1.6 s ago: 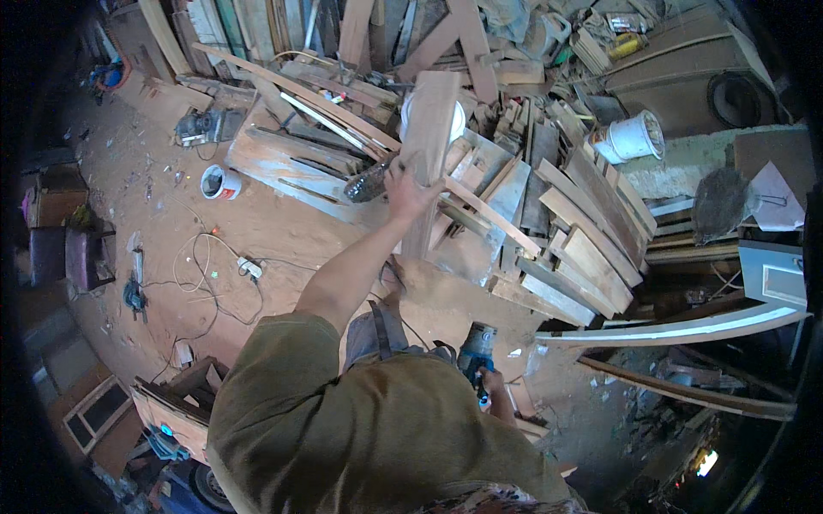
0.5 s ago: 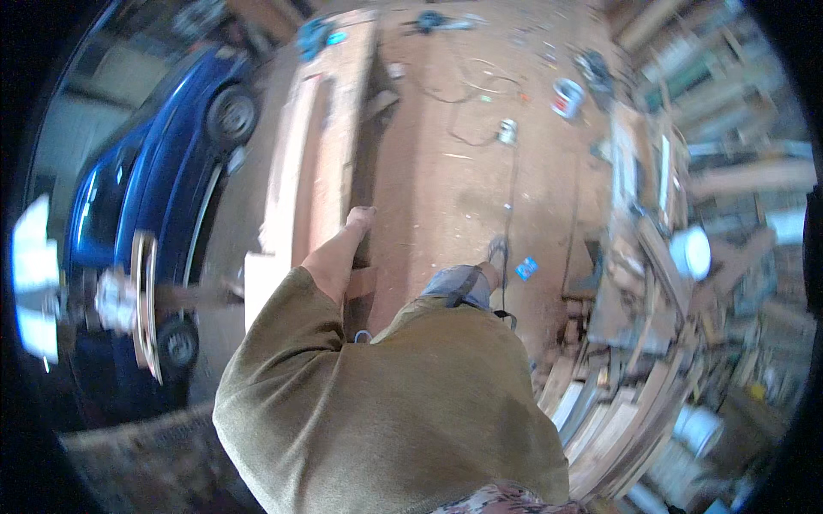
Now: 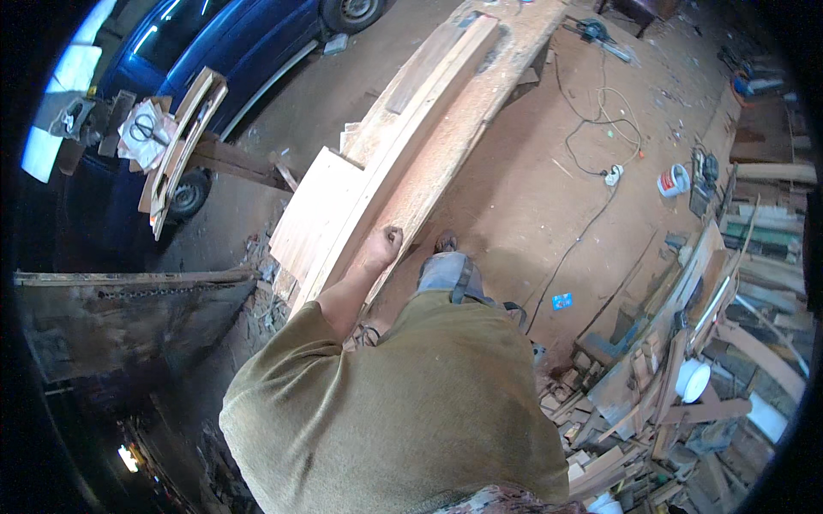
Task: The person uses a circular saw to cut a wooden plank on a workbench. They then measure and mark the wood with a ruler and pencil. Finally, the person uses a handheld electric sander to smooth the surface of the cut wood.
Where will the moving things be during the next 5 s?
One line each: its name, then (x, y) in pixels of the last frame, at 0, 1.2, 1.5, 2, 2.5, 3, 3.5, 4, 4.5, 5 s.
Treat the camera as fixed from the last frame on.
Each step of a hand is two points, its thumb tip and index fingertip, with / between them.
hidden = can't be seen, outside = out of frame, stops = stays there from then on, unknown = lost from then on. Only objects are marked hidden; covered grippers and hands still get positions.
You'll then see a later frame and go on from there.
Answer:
blue and silver electric router: hidden (517, 311) (530, 307) (546, 308) (554, 316) (576, 233) (570, 133) (575, 72) (546, 68) (546, 75)
short wide wooden plank: (423, 68) (403, 42) outside (505, 74) (510, 58) (519, 42) (544, 23) stops
left hand: (402, 232)/(399, 233) (396, 77)/(391, 70) (377, 48)/(389, 35) (494, 69)/(497, 71) (501, 63)/(496, 57) (520, 72)/(512, 47) (550, 42)/(542, 20) (552, 38)/(543, 20) stops
right hand: (530, 379)/(530, 382) (516, 327)/(518, 331) (528, 322)/(527, 330) (531, 317)/(530, 323) (540, 332)/(538, 337) (570, 247)/(572, 248) (571, 151)/(574, 154) (560, 92)/(566, 91) (523, 86)/(532, 83) (511, 87)/(519, 87)

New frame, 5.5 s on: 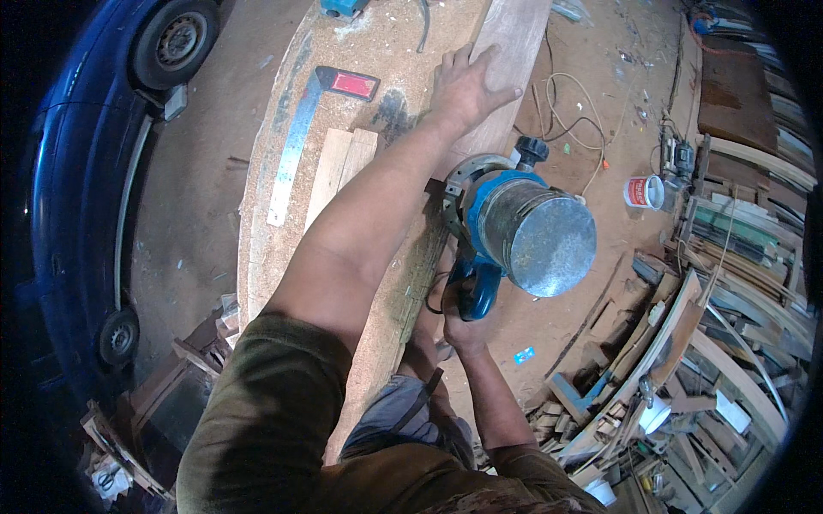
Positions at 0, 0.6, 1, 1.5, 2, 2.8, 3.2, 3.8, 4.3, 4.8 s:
blue and silver electric router: (517, 231) (519, 213) (504, 187) (482, 127) (509, 86) (564, 27) (571, 7) outside outside outside
short wide wooden plank: (495, 84) (488, 82) (474, 74) (457, 29) (460, 23) (477, 78) (480, 80) (478, 83) (477, 86) (485, 85)
left hand: (516, 94)/(489, 44) (477, 61)/(468, 44) (461, 59)/(459, 46) (425, 62)/(444, 65) (435, 68)/(434, 60) (467, 62)/(462, 53) (469, 61)/(465, 51) (468, 63)/(464, 54) stops
right hand: (446, 293)/(459, 282) (452, 278)/(463, 271) (446, 264)/(461, 248) (451, 227)/(467, 214) (469, 177)/(485, 159) (513, 94)/(528, 80) (524, 69)/(536, 55) (534, 48)/(546, 32) (536, 37)/(547, 25) (544, 23)/(553, 9)

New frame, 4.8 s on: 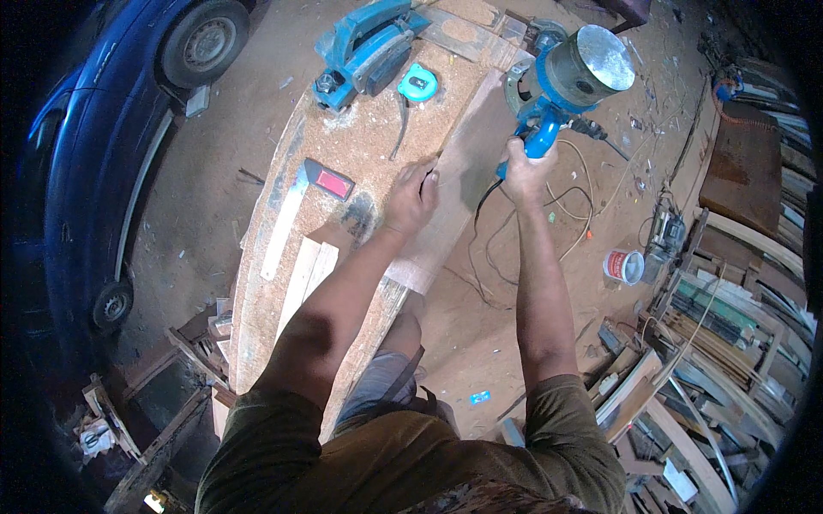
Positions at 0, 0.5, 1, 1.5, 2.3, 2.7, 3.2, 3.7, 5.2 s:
blue and silver electric router: (563, 87) (578, 143) (483, 366) (479, 395) (458, 406) (460, 400) (473, 373) (481, 341) (455, 302)
short wide wooden plank: (459, 177) (461, 176) (463, 169) (385, 51) (400, 244) (403, 232) (455, 181) (450, 187) (458, 177)
left hand: (434, 177)/(434, 164) (439, 180)/(442, 157) (511, 145)/(476, 87) (454, 160)/(251, 16) (401, 362)/(393, 349) (414, 276)/(394, 233) (468, 215)/(451, 164) (464, 200)/(437, 148) (460, 188)/(436, 147)
right hand: (514, 139)/(528, 121) (534, 204)/(547, 193) (482, 400)/(491, 384) (476, 425)/(484, 412) (455, 434)/(466, 421) (453, 427)/(465, 417) (460, 409)/(474, 397) (435, 397)/(450, 385) (398, 343)/(406, 336)

